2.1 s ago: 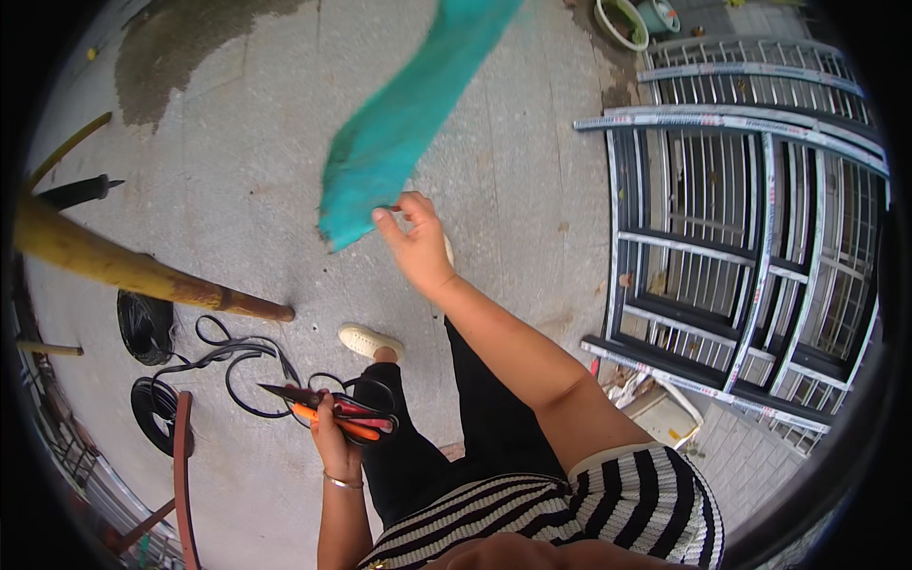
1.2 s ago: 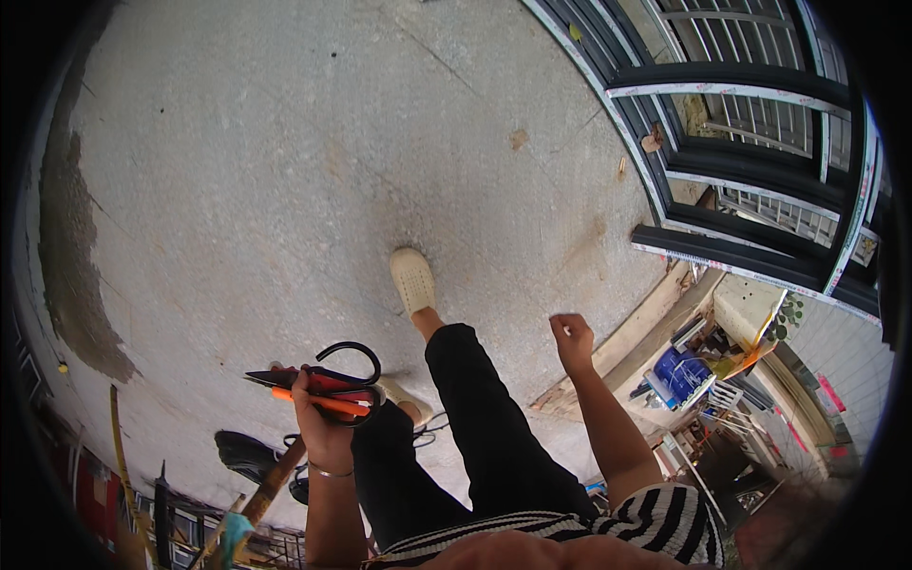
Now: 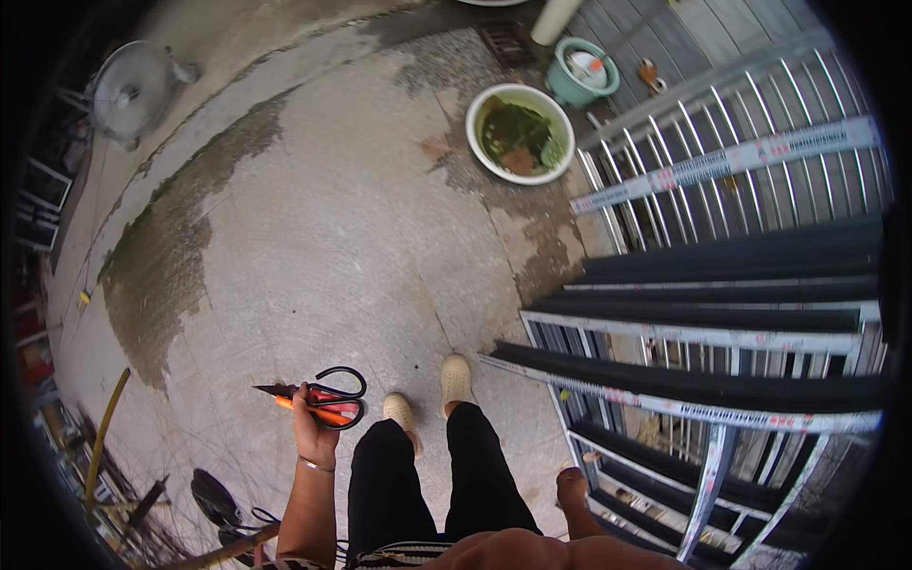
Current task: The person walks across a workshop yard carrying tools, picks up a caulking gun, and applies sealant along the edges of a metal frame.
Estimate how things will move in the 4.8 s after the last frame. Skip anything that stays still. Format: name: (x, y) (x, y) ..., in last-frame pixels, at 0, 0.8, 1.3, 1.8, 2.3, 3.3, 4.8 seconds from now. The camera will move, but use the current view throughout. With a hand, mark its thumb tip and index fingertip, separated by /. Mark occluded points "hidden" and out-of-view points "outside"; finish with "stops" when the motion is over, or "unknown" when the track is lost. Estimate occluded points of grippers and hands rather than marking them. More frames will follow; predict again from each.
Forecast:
bunch of scissors and orange-handled tools: (319, 400) (168, 271) (87, 249) (68, 345) hidden hidden hidden
left hand: (300, 384)/(307, 392) (154, 265)/(159, 265) (78, 256)/(80, 253) (63, 358)/(64, 354) unknown
right hand: (561, 476)/(561, 476) (527, 287)/(527, 288) (480, 124)/(488, 131) (202, 7)/(208, 5) (175, 39)/(177, 41) (65, 135)/(67, 133) unknown

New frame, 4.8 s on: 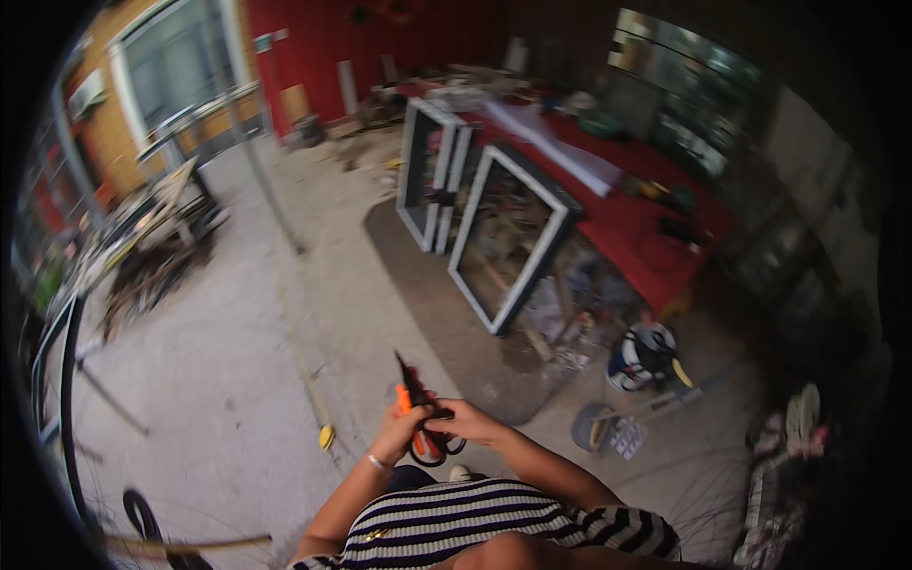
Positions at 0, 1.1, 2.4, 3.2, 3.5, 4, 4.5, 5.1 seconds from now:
bunch of scissors and orange-handled tools: (418, 410) (551, 263) hidden hidden hidden hidden hidden hidden
left hand: (428, 410)/(431, 400) (546, 241)/(550, 256) (384, 454)/(374, 464) (529, 447)/(536, 453) (491, 501)/(499, 509) (462, 524)/(469, 534) outside outside
right hand: (427, 424)/(421, 414) (547, 256)/(548, 253) (430, 234)/(429, 233) (246, 336)/(245, 339) (233, 399)/(231, 400) (274, 380)/(277, 378) (135, 543)/(133, 546) unknown

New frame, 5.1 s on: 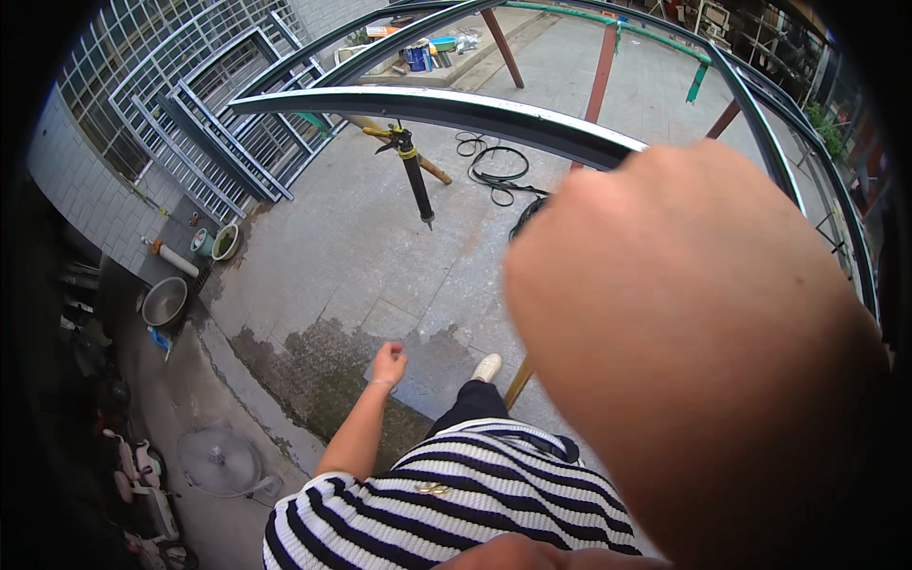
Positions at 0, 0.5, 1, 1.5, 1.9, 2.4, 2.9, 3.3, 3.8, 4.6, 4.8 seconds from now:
black and yellow caulking gun: (413, 172) (413, 172) (423, 193) (427, 193) (437, 199) (441, 212) (485, 256) (512, 264) (536, 282) (590, 464) (587, 520)
left hand: (404, 353)/(399, 344) (406, 203)/(399, 195) (409, 139)/(411, 142) (407, 129)/(408, 131) (427, 144)/(430, 145) (444, 201)/(445, 201) (509, 241)/(510, 237) (404, 159)/(404, 154) (390, 134)/(388, 137) (420, 305)/(418, 300) (468, 220)/(470, 210)
right hand: (552, 351)/(542, 296) (598, 147)/(597, 109) (629, 261)/(647, 248) (644, 293)/(651, 284) (626, 291)/(632, 287) (504, 258)/(515, 236) (490, 264)/(492, 251) (531, 251)/(536, 256) (560, 272)/(562, 275) (636, 531)/(623, 513) outside/(591, 568)

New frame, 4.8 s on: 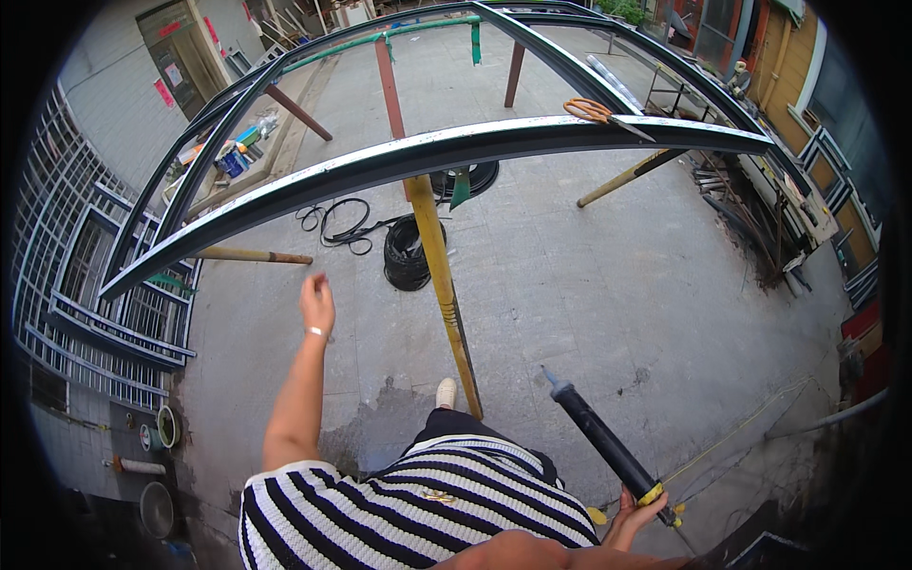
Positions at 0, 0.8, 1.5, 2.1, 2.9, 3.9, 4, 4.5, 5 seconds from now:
black and yellow caulking gun: (613, 452) (597, 533) (563, 569) (684, 498) (780, 392) (799, 258) (800, 249) (797, 228) (796, 222)
left hand: (325, 287)/(322, 278) (446, 311)/(452, 306) (472, 351)/(467, 336) (572, 308)/(569, 300) (726, 286)/(720, 287) (803, 217)/(801, 226) (802, 204)/(799, 215) (798, 191)/(789, 201) (794, 186)/(789, 197)
right hand: (669, 493)/(652, 483) (619, 567)/(607, 565) outside (668, 525)/(656, 523) (793, 427)/(784, 425) (806, 325)/(811, 321) (810, 315)/(813, 309) (816, 286)/(801, 287) (814, 282)/(800, 282)

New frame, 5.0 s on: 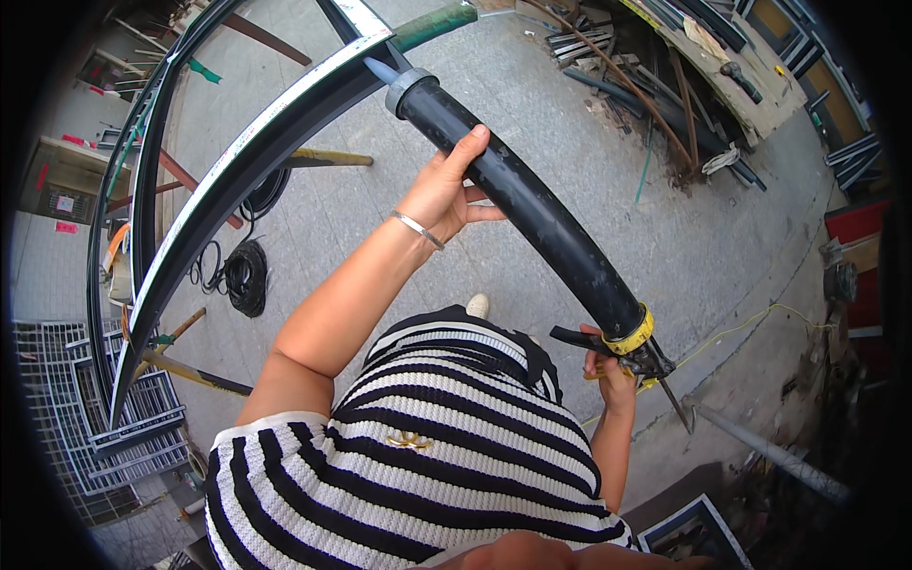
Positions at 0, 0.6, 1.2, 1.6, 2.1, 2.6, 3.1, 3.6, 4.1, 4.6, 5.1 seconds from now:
black and yellow caulking gun: (539, 217) (544, 222) (539, 246) (526, 234) (522, 231) (532, 222) (527, 215) (518, 217) (516, 225) (524, 228) (520, 236)
left hand: (484, 124)/(495, 152) (471, 124)/(490, 145) (462, 140)/(495, 161) (452, 128)/(477, 148) (453, 128)/(476, 150) (469, 123)/(488, 148) (478, 129)/(482, 151) (469, 136)/(470, 150) (463, 143)/(470, 160) (469, 149)/(480, 168) (450, 143)/(476, 159)
right hand: (610, 363)/(592, 333) (604, 375)/(594, 353) (589, 389)/(596, 370) (591, 381)/(581, 362) (583, 382)/(574, 363) (591, 381)/(582, 363) (590, 363)/(571, 360) (585, 360)/(566, 359) (583, 366)/(565, 363) (585, 369)/(569, 364) (574, 383)/(569, 374)

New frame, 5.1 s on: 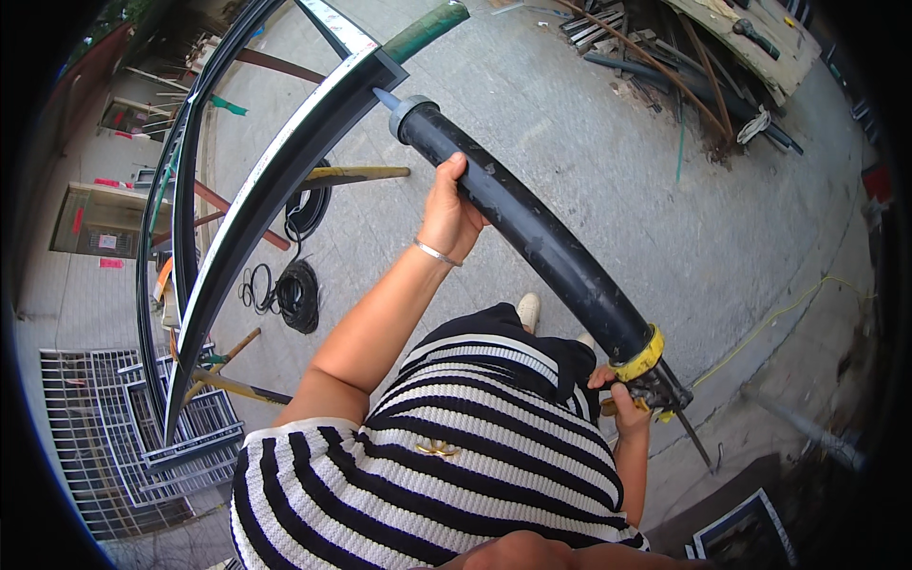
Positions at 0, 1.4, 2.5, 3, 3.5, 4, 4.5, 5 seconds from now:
black and yellow caulking gun: (542, 237) (540, 250) (595, 82) (565, 30) (565, 24) (560, 27) (557, 28) (569, 26)
left hand: (453, 150)/(487, 161) (439, 146)/(488, 159) (521, 53)/(544, 69) (492, 30)/(510, 45) (490, 26)/(506, 42) (484, 31)/(502, 46) (480, 29)/(498, 45) (477, 30)/(501, 42)
right hand: (613, 387)/(609, 377) (611, 392)/(614, 379) (748, 144)/(735, 156) (693, 36)/(690, 52) (683, 21)/(681, 37) (681, 29)/(679, 45) (679, 33)/(677, 48) (684, 35)/(681, 51)

